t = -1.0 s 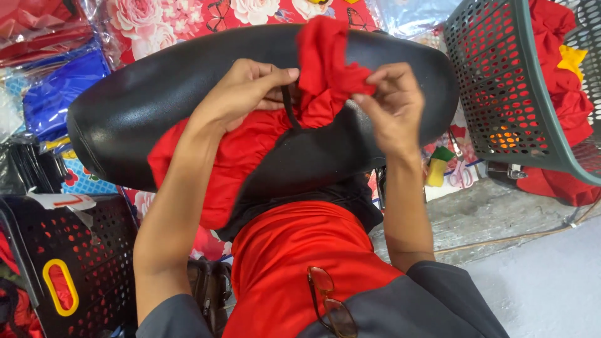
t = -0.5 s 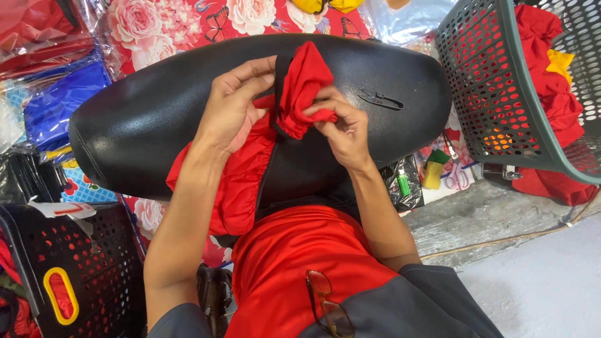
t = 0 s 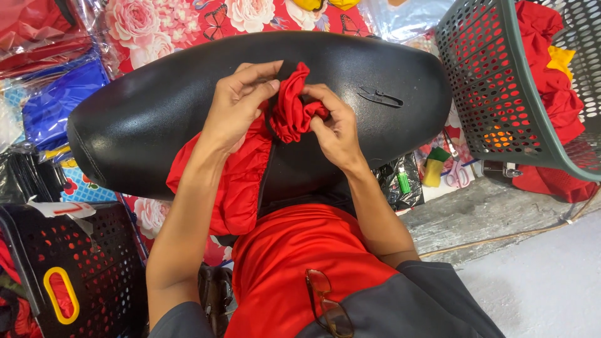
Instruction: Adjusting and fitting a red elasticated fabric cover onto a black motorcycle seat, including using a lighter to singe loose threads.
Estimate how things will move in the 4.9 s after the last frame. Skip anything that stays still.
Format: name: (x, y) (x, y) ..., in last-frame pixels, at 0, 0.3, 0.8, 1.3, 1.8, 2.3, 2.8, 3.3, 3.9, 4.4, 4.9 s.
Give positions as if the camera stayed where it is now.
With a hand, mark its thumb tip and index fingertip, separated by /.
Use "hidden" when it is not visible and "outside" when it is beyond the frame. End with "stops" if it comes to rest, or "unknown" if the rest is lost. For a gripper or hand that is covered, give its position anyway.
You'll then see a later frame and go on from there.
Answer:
red elasticated seat cover: (252, 150) (253, 151) (247, 164) (244, 161) (262, 142) (253, 134) (282, 122) (253, 127) (248, 123) (249, 138) (235, 136)
left hand: (276, 84)/(283, 64) (278, 94)/(283, 66) (296, 128)/(304, 91) (294, 116)/(290, 102) (193, 50)/(201, 65) (181, 4)/(213, 10) (270, 153)/(253, 114) (181, 124)/(179, 119) (163, 119)/(158, 106) (199, 170)/(183, 181) (156, 153)/(150, 140)
right hand: (314, 118)/(299, 90) (319, 118)/(305, 93) (302, 129)/(289, 131) (300, 124)/(304, 91) (330, 122)/(336, 100) (309, 121)/(310, 119) (311, 132)/(306, 126) (303, 131)/(302, 130) (302, 162)/(302, 134) (288, 153)/(286, 114) (324, 131)/(308, 132)

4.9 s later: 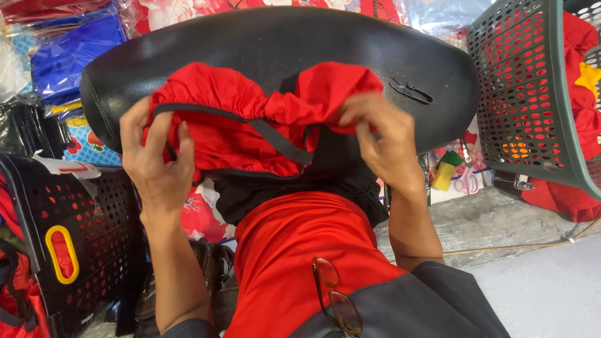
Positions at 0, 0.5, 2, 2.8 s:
red elasticated seat cover: (263, 113) (272, 82) (260, 24) (264, 80)
left hand: (178, 121)/(174, 106) (99, 125)/(148, 121) (40, 83)/(21, 127) (128, 144)/(131, 155)
right hand: (354, 119)/(339, 118) (421, 46)/(423, 43) unknown

